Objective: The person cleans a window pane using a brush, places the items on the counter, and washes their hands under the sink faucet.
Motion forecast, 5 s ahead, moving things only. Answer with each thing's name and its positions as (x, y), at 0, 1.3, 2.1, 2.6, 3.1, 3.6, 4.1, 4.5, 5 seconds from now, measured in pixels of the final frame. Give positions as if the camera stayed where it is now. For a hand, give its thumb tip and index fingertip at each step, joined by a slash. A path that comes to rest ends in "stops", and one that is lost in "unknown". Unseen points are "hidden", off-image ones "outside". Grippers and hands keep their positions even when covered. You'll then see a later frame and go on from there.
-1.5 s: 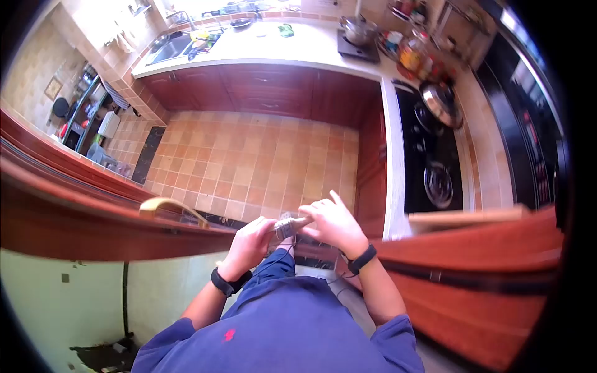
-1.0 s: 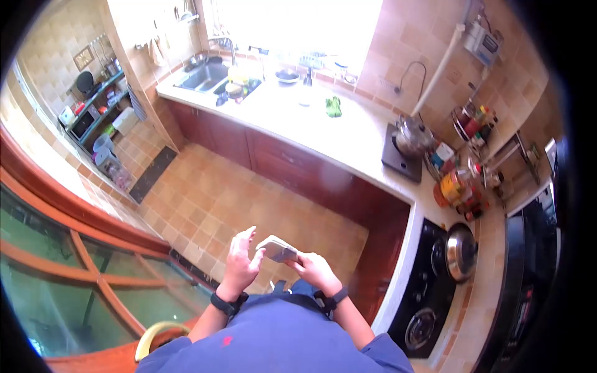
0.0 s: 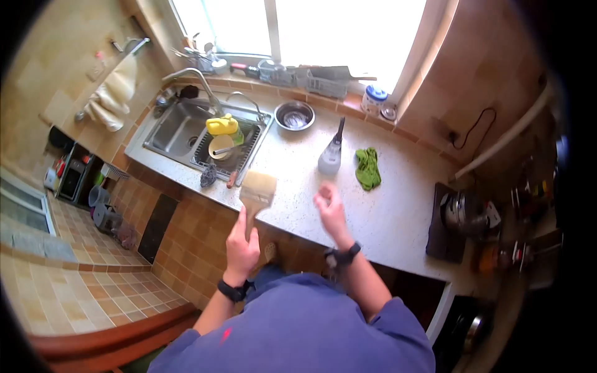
wide wooden paintbrush: (256, 197) (343, 4) outside (327, 26) outside outside outside outside (327, 4)
clear spray bottle with black trigger: (331, 154) (331, 155) (331, 155) (338, 147) (354, 78) (349, 43) (350, 44) (349, 53) (345, 71)
left hand: (255, 229)/(243, 205) (336, 19)/(337, 4) outside (316, 38)/(321, 28) outside outside (308, 4)/outside (321, 9)/outside (315, 20)/(322, 8)
right hand: (315, 196)/(323, 183) (330, 140)/(338, 129) (328, 139)/(336, 128) (342, 124)/(343, 118) (357, 41)/(355, 37) (355, 5)/(352, 8) (358, 12)/(355, 12) (356, 26)/(354, 23) (350, 44)/(349, 40)

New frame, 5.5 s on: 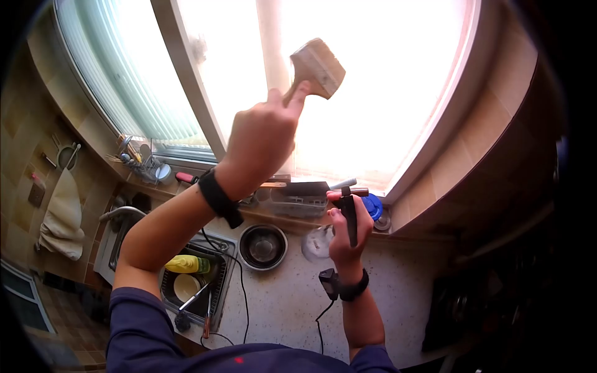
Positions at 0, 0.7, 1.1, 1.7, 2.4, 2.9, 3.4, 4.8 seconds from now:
wide wooden paintbrush: (314, 73) (257, 92) (261, 96) (254, 114) (228, 135) (240, 149) (260, 166) (264, 173)
clear spray bottle with black trigger: (326, 237) (319, 193) (306, 175) (307, 194) (408, 150) (309, 202) (308, 191) (311, 208)
left hand: (282, 117)/(295, 86) (232, 138)/(246, 104) (234, 139)/(248, 106) (229, 154)/(243, 125) (206, 172)/(220, 141) (223, 186)/(231, 159) (246, 199)/(251, 173) (251, 206)/(256, 180)
right hand: (337, 210)/(334, 198) (335, 145)/(332, 145) (314, 113)/(312, 118) (320, 142)/(317, 145) outside (311, 147)/(307, 149) (315, 142)/(310, 146) (314, 167)/(309, 166)

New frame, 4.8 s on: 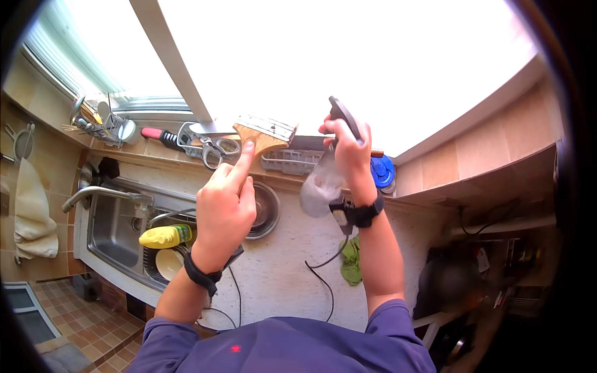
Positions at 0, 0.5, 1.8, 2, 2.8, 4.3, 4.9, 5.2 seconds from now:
wide wooden paintbrush: (264, 131) (314, 82) (314, 72) (312, 71) (314, 81) (312, 105) (308, 68) (310, 43)
clear spray bottle with black trigger: (326, 179) (329, 246) (325, 250) (328, 252) (327, 259) stops
left hand: (246, 181)/(253, 142) (303, 128)/(304, 95) (310, 116)/(304, 81) (304, 111)/(304, 80) (297, 125)/(300, 87) (301, 145)/(301, 110) (299, 119)/(294, 82) (293, 92)/(300, 55)
right hand: (332, 124)/(324, 121) (338, 221)/(335, 213) (322, 235)/(328, 225) (324, 237)/(330, 227) (326, 240)/(331, 230) stops

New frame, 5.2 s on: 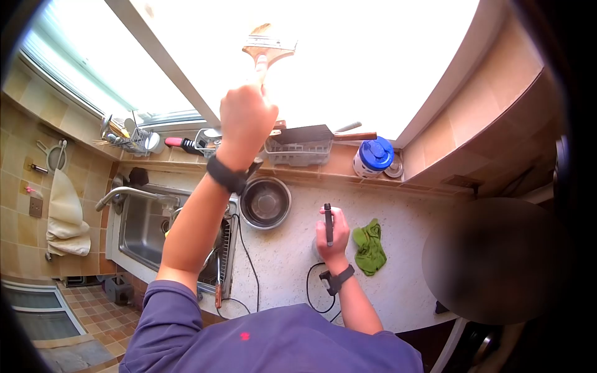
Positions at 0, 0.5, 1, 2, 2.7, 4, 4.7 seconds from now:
wide wooden paintbrush: (268, 48) (277, 65) (279, 84) (263, 44) (274, 41) outside (241, 3)
clear spray bottle with black trigger: (323, 239) (323, 237) (321, 235) (319, 238) (314, 234) (324, 235) (320, 170)
left hand: (262, 88)/(263, 59) (272, 102)/(269, 75) (269, 115)/(271, 93) (253, 90)/(259, 65) (243, 82)/(261, 56) (237, 45)/(244, 12) (225, 57)/(229, 25)
right hand: (321, 221)/(325, 212) (321, 218)/(324, 210) (319, 218)/(323, 209) (317, 217)/(319, 207) (309, 217)/(313, 206) (330, 212)/(330, 204) (335, 123)/(330, 124)

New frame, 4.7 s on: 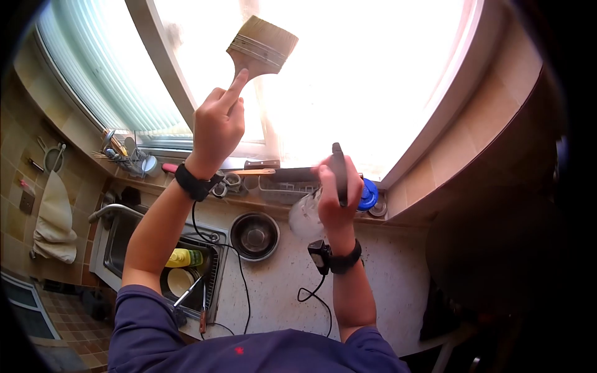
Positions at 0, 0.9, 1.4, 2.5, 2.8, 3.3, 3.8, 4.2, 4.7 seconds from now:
wide wooden paintbrush: (257, 51) (272, 45) (309, 78) (319, 100) (326, 95) (301, 13) (322, 29) (308, 37) (300, 89)
clear spray bottle with black trigger: (312, 209) (309, 262) stops
left hand: (237, 100)/(245, 72) (251, 93)/(267, 74) (272, 99)/(293, 84) (280, 118)/(303, 107) (286, 111)/(312, 100) (278, 58)/(295, 35) (281, 64)/(301, 43) (276, 76)/(295, 53) (260, 113)/(283, 95)
right hand: (328, 169)/(324, 170) (309, 251)/(311, 240) (309, 252)/(312, 242) (309, 253)/(312, 244) (309, 254)/(311, 246) (309, 254)/(312, 245) (309, 254)/(313, 245) (311, 253)/(314, 245) (317, 248)/(320, 241)

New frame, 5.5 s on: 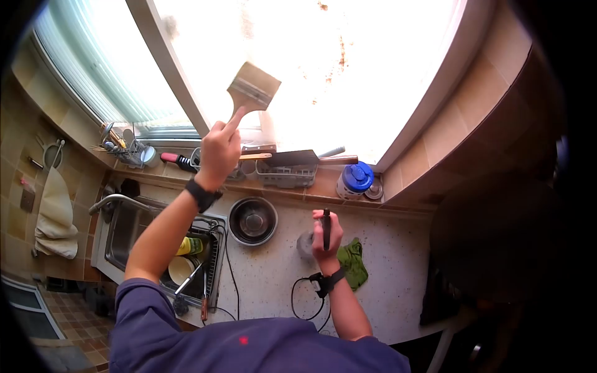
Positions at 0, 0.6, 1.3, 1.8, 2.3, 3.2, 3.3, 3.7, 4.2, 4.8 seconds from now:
wide wooden paintbrush: (251, 92) (243, 150) (269, 158) (277, 165) (306, 96) (323, 87) (311, 54) (334, 110) (315, 8) (323, 125)
clear spray bottle with black trigger: (312, 242) (305, 183) (314, 188) (319, 188) (320, 241) (322, 245) (322, 244) (322, 244) (321, 242) (326, 250)
left hand: (235, 131)/(243, 108) (237, 194)/(234, 168) (262, 199)/(259, 173) (268, 202)/(267, 179) (277, 131)/(295, 110) (281, 101)/(304, 89) (282, 89)/(301, 71) (293, 115)/(322, 110) (290, 52)/(308, 27) (289, 144)/(312, 132)
right hand: (319, 220)/(319, 214) (316, 138)/(314, 138) (326, 149)/(324, 150) (329, 150)/(327, 152) (323, 226)/(325, 218) (319, 232)/(325, 222) (320, 231)/(326, 221) (318, 233)/(325, 223) (320, 230)/(326, 220) (338, 227)/(337, 221)

